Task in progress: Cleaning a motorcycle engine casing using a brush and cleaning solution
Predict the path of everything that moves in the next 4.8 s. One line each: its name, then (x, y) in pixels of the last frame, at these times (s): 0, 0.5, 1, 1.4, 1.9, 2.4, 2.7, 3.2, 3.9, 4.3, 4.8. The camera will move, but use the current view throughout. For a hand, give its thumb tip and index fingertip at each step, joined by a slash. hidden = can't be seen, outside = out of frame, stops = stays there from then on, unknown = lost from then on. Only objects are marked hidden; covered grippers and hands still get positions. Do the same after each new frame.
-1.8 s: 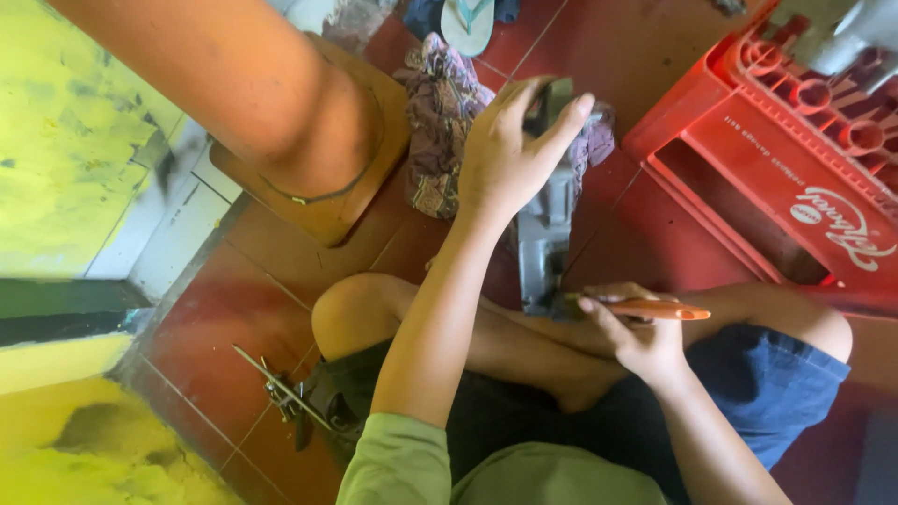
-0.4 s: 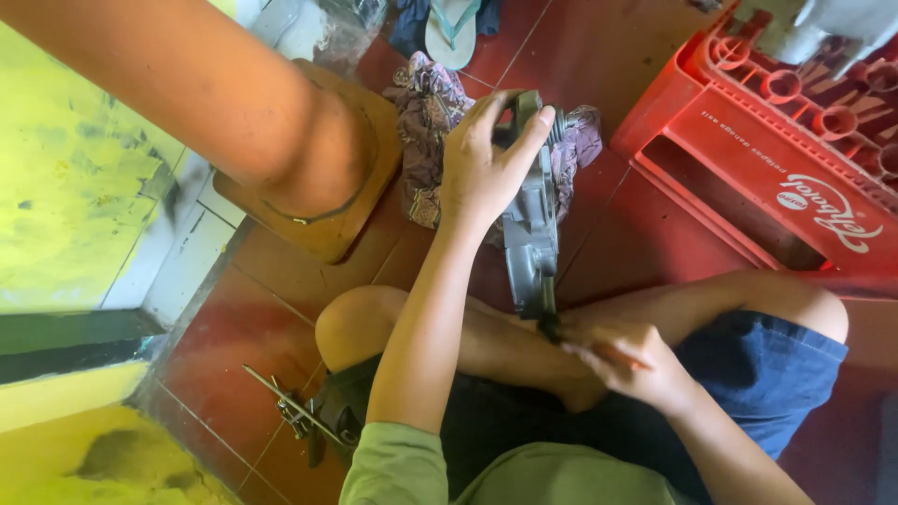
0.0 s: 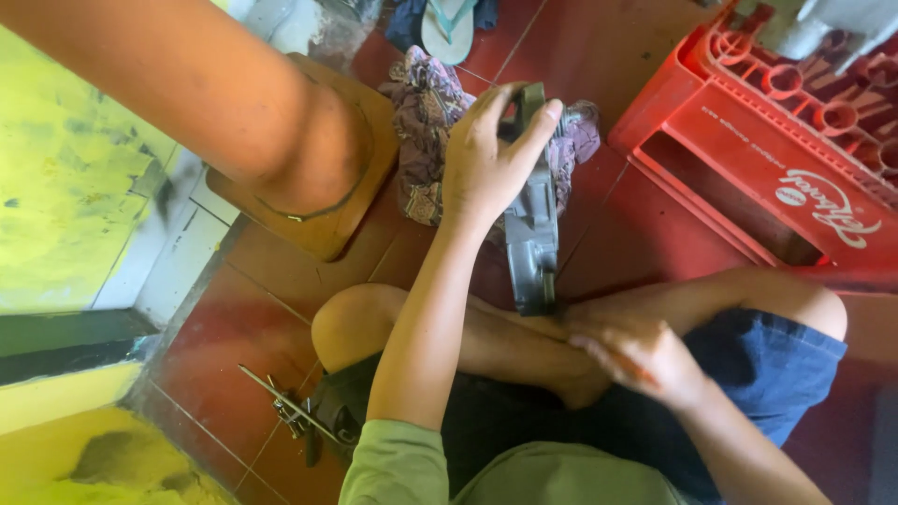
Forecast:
grey engine casing half with kick-start lever: (532, 202) (531, 205) (528, 205) (530, 208) (526, 205) (531, 204) (545, 198) (582, 179) (625, 191) (541, 198) (530, 213)
paintbrush with orange handle: (617, 359) (616, 306) (620, 319) (638, 276) (643, 247) (578, 225) (583, 209) (659, 132) (858, 189) (745, 139) (665, 235)
left hand: (556, 112)/(540, 103) (558, 115)/(540, 104) (548, 113)/(524, 93) (537, 111)/(517, 93) (550, 111)/(523, 93) (406, 131)/(412, 125) (522, 165)/(535, 189) (519, 185)/(548, 208) (496, 178)/(505, 168) (465, 212)/(462, 193) (466, 168)/(457, 200)
right hand: (581, 346)/(577, 331) (578, 307)/(586, 292) (581, 328)/(586, 327) (597, 285)/(608, 278) (589, 241)/(597, 231) (534, 214)/(538, 208) (507, 206)/(539, 199) (578, 116)/(586, 106) (787, 118)/(773, 79) (687, 89)/(674, 107) (640, 200)/(617, 207)

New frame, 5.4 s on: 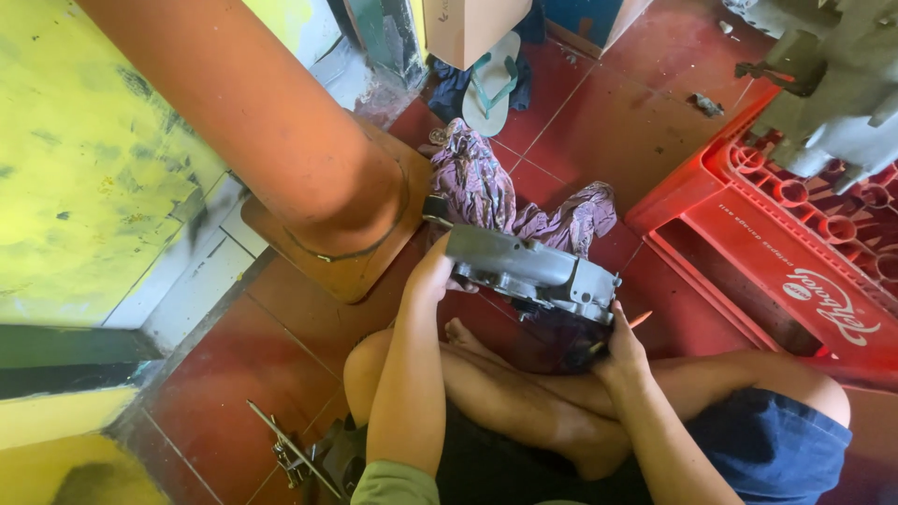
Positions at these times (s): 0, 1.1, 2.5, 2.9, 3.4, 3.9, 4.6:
grey engine casing half with kick-start lever: (536, 278) (529, 261) (541, 249) (580, 262) (584, 261) (594, 257) (582, 243)
paintbrush with orange handle: (634, 323) (632, 256) (664, 225) (710, 246) (700, 251) (699, 285) (671, 316)
left hand: (477, 226)/(473, 255) (442, 217)/(464, 238) (472, 208)/(477, 199) (552, 218)/(549, 205) (563, 221)/(550, 212) (566, 214)/(554, 205) (560, 192)/(552, 185)
right hand: (619, 294)/(600, 305) (594, 266)/(599, 236) (618, 226)/(644, 208) (663, 241)/(690, 227) (652, 242)/(678, 237) (663, 269)/(682, 275) (635, 287)/(644, 281)

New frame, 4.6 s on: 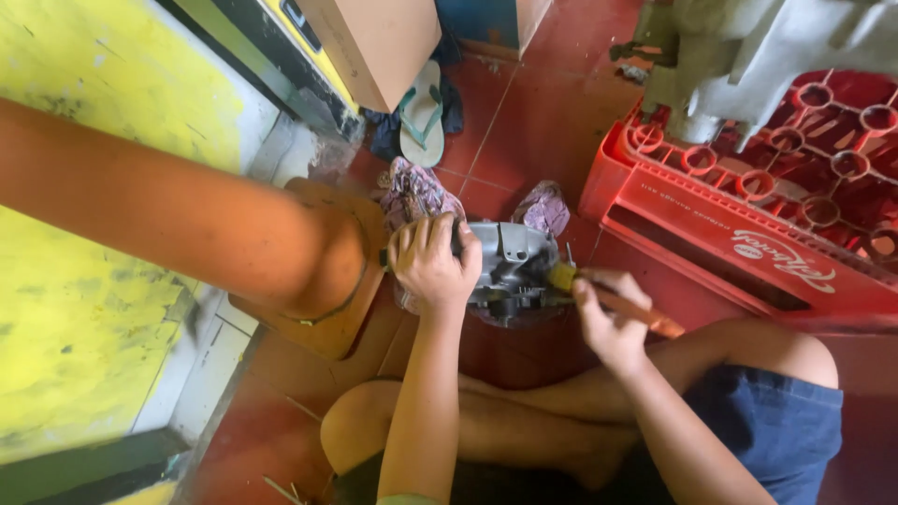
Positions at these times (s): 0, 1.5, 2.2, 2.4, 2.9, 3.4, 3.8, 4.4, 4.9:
grey engine casing half with kick-start lever: (498, 262) (497, 285) (496, 286) (493, 287) (491, 289) (491, 292) (485, 304) (478, 308) (460, 316)
paintbrush with orange handle: (615, 302) (611, 294) (615, 291) (603, 305) (609, 287) (610, 283) (624, 283) (608, 293) (613, 286)
left hand: (463, 223)/(456, 217) (451, 268)/(444, 253) (448, 269)/(445, 252) (448, 266)/(445, 252) (450, 271)/(443, 254) (445, 278)/(440, 264) (421, 296)/(421, 292) (400, 308)/(414, 289) (324, 314)/(338, 294)
right hand: (575, 282)/(582, 274) (576, 291)/(580, 287) (582, 287)/(588, 285) (563, 299)/(566, 295) (588, 296)/(591, 293) (587, 290)/(590, 284) (594, 290)/(596, 284) (578, 298)/(581, 299) (590, 292)/(594, 288)

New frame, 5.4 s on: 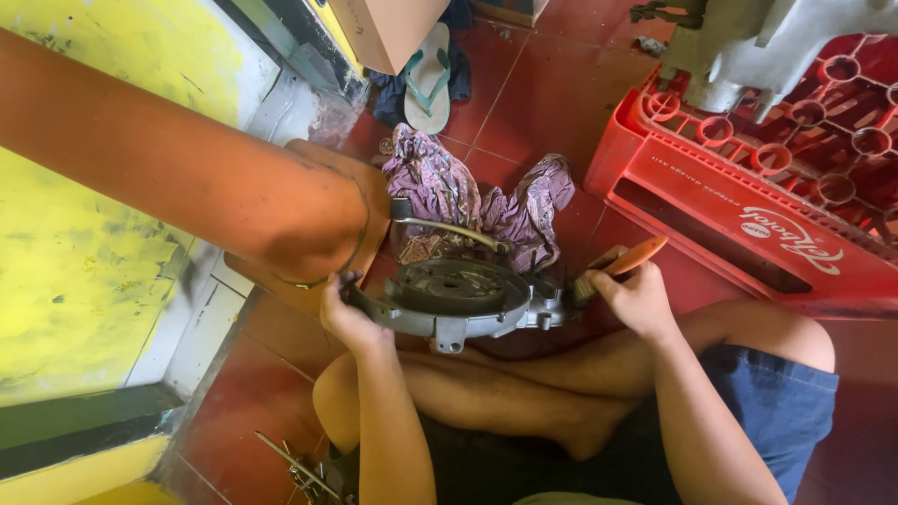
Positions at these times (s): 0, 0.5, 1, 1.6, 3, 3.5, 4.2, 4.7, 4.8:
grey engine casing half with kick-start lever: (463, 299) (471, 306) (480, 306) (489, 303) (441, 355) (352, 406) (415, 351) (480, 250) (483, 246)
paintbrush with orange handle: (617, 267) (583, 265) (590, 267) (590, 255) (564, 296) (394, 348) (521, 310) (559, 241) (553, 240)
left hand: (327, 274)/(348, 275) (343, 270)/(364, 272) (342, 264)/(368, 277) (351, 268)/(385, 283) (257, 442)/(289, 365) outside/(202, 476) (255, 400)/(276, 372) (372, 229)/(379, 248) (375, 231)/(383, 248)
right hand: (588, 278)/(588, 271) (564, 272)/(562, 272) (560, 273)/(567, 288) (568, 259)/(581, 284) (521, 307)/(532, 294) (370, 358)/(401, 355) (481, 308)/(489, 315) (544, 228)/(553, 247) (539, 225)/(540, 232)

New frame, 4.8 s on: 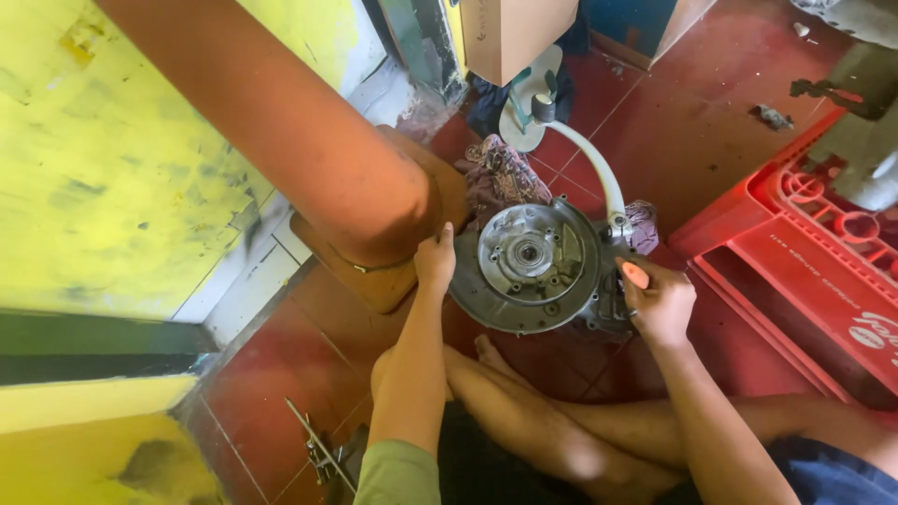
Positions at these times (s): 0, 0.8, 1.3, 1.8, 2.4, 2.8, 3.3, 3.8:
grey engine casing half with kick-start lever: (544, 268) (533, 264) (544, 253) (561, 280) (536, 271) stops
paintbrush with orange handle: (634, 278) (610, 276) (667, 314) outside outside outside outside outside
left hand: (449, 226)/(446, 244) (445, 229)/(436, 230) (488, 253)/(471, 240) (703, 293)/(692, 261) outside outside outside outside
right hand: (625, 260)/(621, 267) (598, 266)/(603, 265) (651, 310)/(650, 303) (874, 390)/(893, 375) outside outside outside outside

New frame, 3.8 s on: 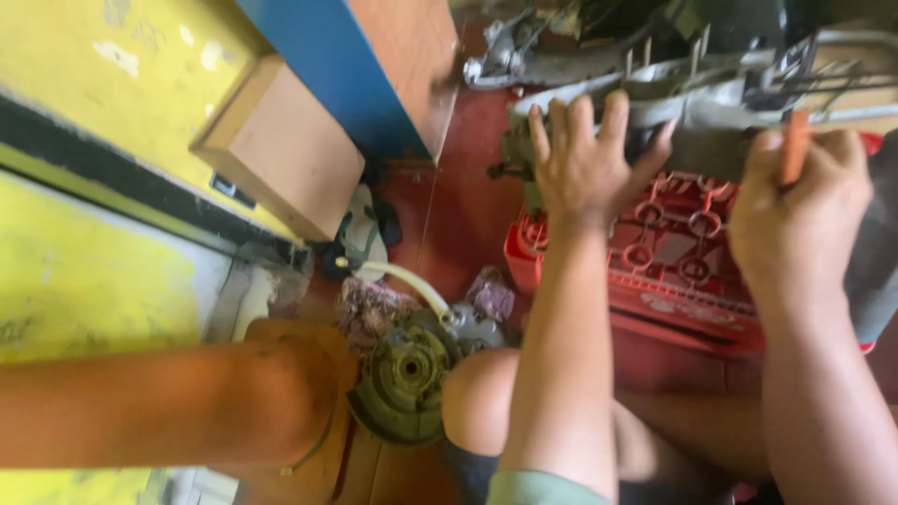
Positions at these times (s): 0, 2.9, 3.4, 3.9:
large grey crankcase with swing arm: (695, 126) hidden hidden (668, 96)

